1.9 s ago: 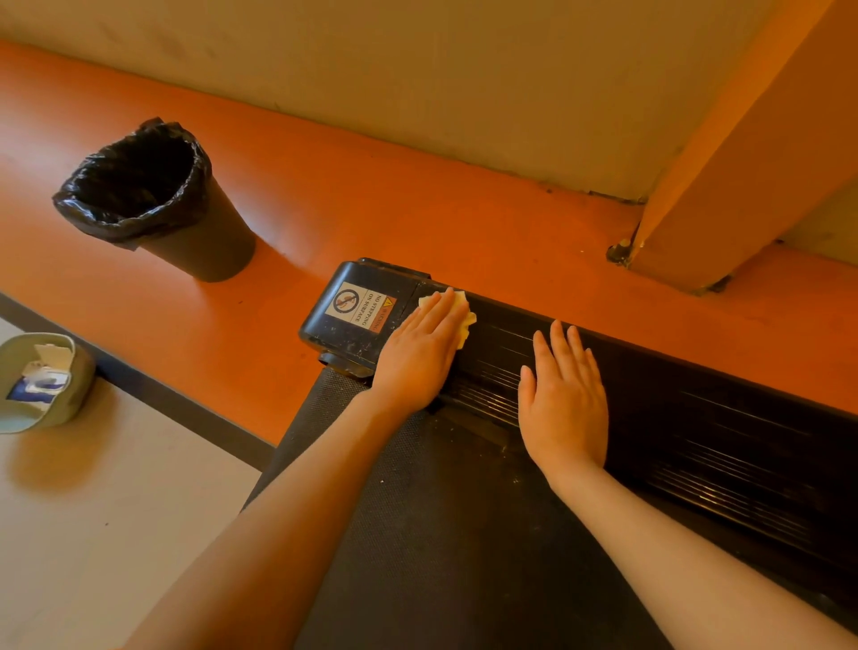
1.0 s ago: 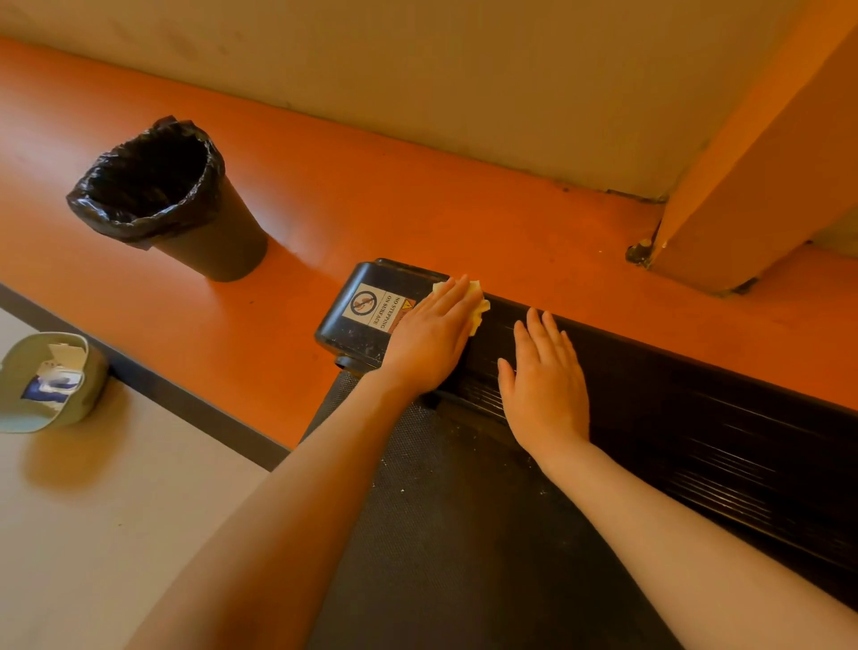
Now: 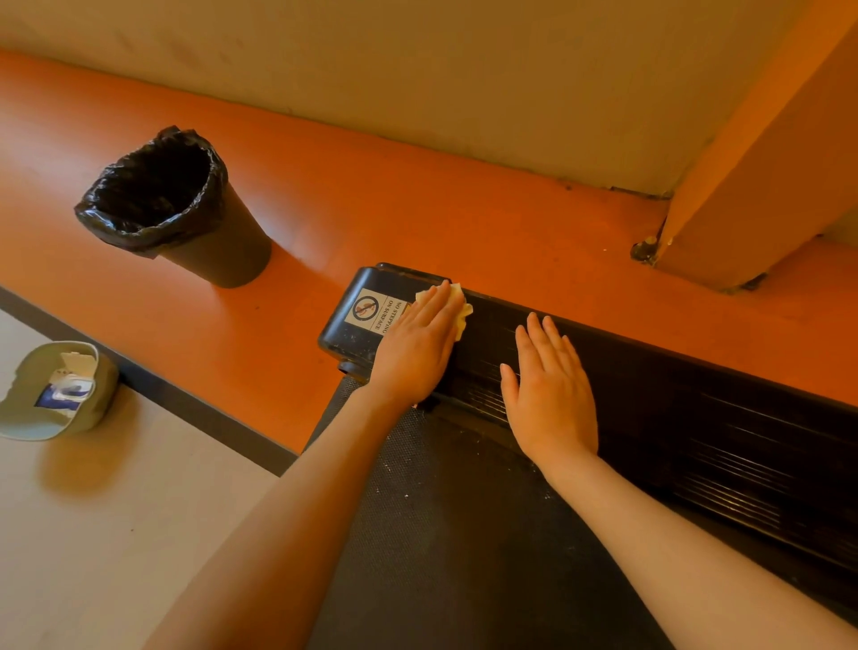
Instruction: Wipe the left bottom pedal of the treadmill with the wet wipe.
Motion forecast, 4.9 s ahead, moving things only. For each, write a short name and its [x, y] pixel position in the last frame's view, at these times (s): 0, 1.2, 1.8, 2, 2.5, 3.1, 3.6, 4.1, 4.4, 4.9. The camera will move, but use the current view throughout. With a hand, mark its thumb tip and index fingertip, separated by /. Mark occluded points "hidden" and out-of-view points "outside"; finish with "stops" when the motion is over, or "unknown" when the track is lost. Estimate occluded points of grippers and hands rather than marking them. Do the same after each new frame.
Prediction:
crumpled white wet wipe: [452, 308] [503, 317] [460, 298] [444, 325] [433, 316] [420, 330] [418, 294] [400, 342] [388, 308] [386, 308]
left hand: [458, 322]/[456, 291] [493, 310]/[512, 290] [451, 305]/[464, 277] [442, 343]/[450, 307] [430, 329]/[436, 291] [415, 348]/[422, 310] [415, 309]/[419, 272] [396, 353]/[400, 320] [388, 324]/[390, 291] [386, 320]/[384, 286]
right hand: [507, 363]/[524, 326] [509, 366]/[527, 333] [508, 365]/[527, 330] [507, 367]/[526, 332] [467, 341]/[483, 300] [453, 344]/[471, 305] [454, 345]/[472, 306] [455, 348]/[473, 310] stops

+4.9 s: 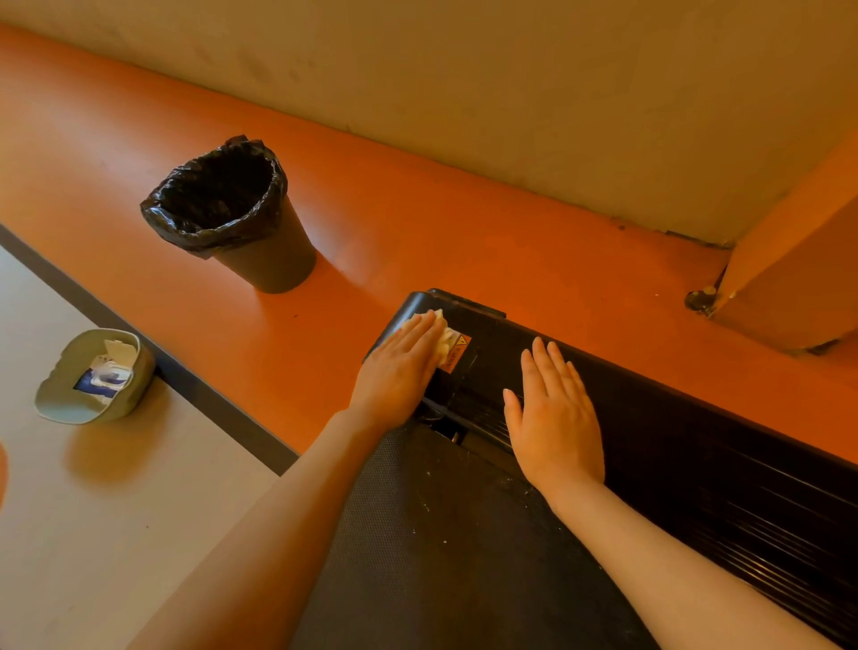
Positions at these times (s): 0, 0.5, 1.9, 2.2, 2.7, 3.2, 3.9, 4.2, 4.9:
crumpled white wet wipe: [438, 336] [465, 329] [430, 333] [413, 333] [406, 334] [394, 355] [404, 325] [402, 339] [412, 358]
left hand: [438, 350]/[438, 314] [478, 355]/[470, 310] [451, 369]/[446, 321] [446, 363]/[432, 321] [437, 360]/[420, 321] [429, 373]/[405, 334] [427, 334]/[400, 308] [413, 347]/[394, 315] [406, 374]/[401, 342]

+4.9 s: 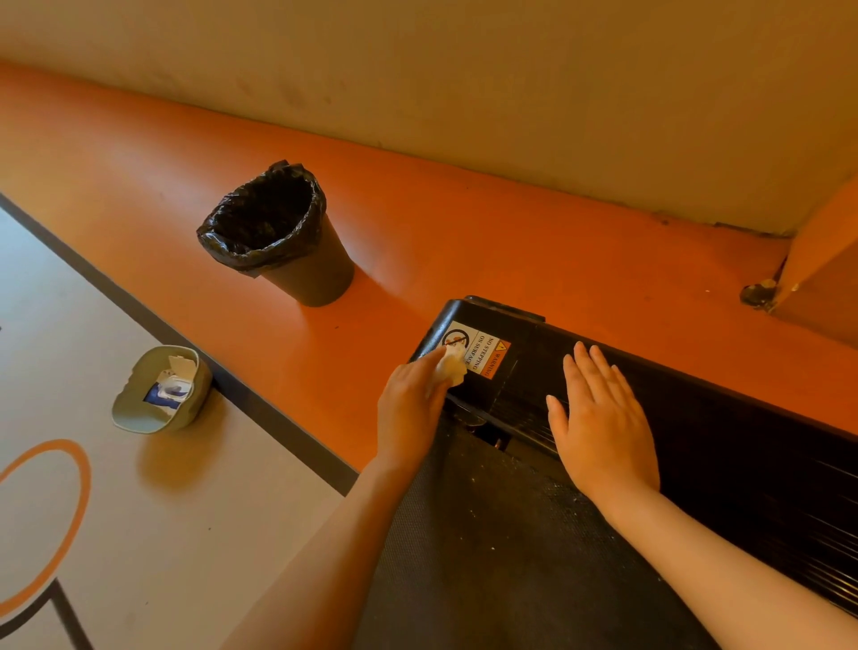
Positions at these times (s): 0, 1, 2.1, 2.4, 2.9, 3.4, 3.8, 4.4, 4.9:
crumpled white wet wipe: [452, 365] [441, 314] [425, 329] [423, 331] [421, 334] [438, 360] [418, 348] [418, 370] [436, 383]
left hand: [446, 381]/[440, 350] [449, 340]/[446, 308] [451, 364]/[431, 326] [476, 322]/[453, 285] [451, 369]/[420, 328] [483, 418]/[450, 360] [460, 379]/[419, 343] [472, 382]/[421, 366] [493, 404]/[438, 376]

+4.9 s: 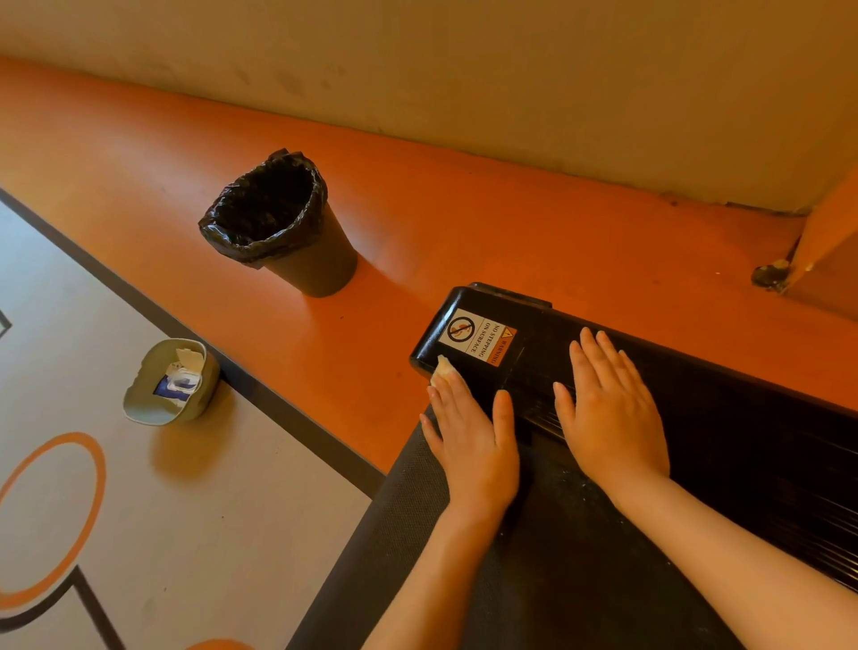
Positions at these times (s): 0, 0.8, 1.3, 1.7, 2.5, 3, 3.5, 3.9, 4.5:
crumpled white wet wipe: [442, 371] [461, 351] [497, 287] [550, 298] [547, 300] [489, 279] [455, 301] [427, 319] [519, 384]
left hand: [500, 392]/[444, 364] [493, 386]/[466, 341] [502, 314]/[506, 278] [549, 321]/[553, 298] [536, 312]/[547, 298] [493, 297]/[484, 278] [463, 279]/[462, 295] [432, 339]/[425, 317] [516, 391]/[512, 343]

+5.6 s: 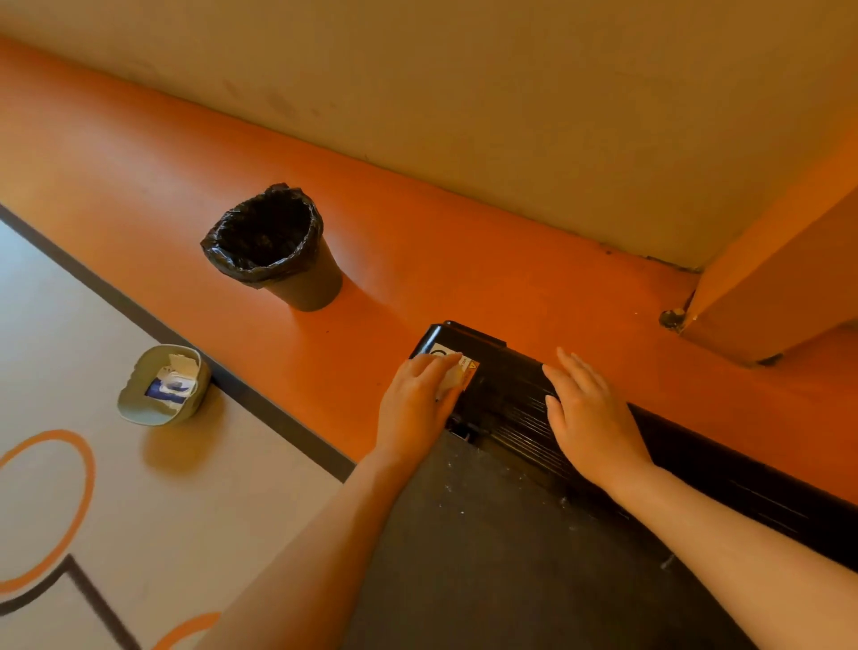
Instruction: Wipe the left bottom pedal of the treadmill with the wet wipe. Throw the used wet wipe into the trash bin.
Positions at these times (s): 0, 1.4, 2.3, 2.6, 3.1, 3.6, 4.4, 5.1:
crumpled white wet wipe: [452, 377] hidden hidden hidden outside outside outside [199, 184]

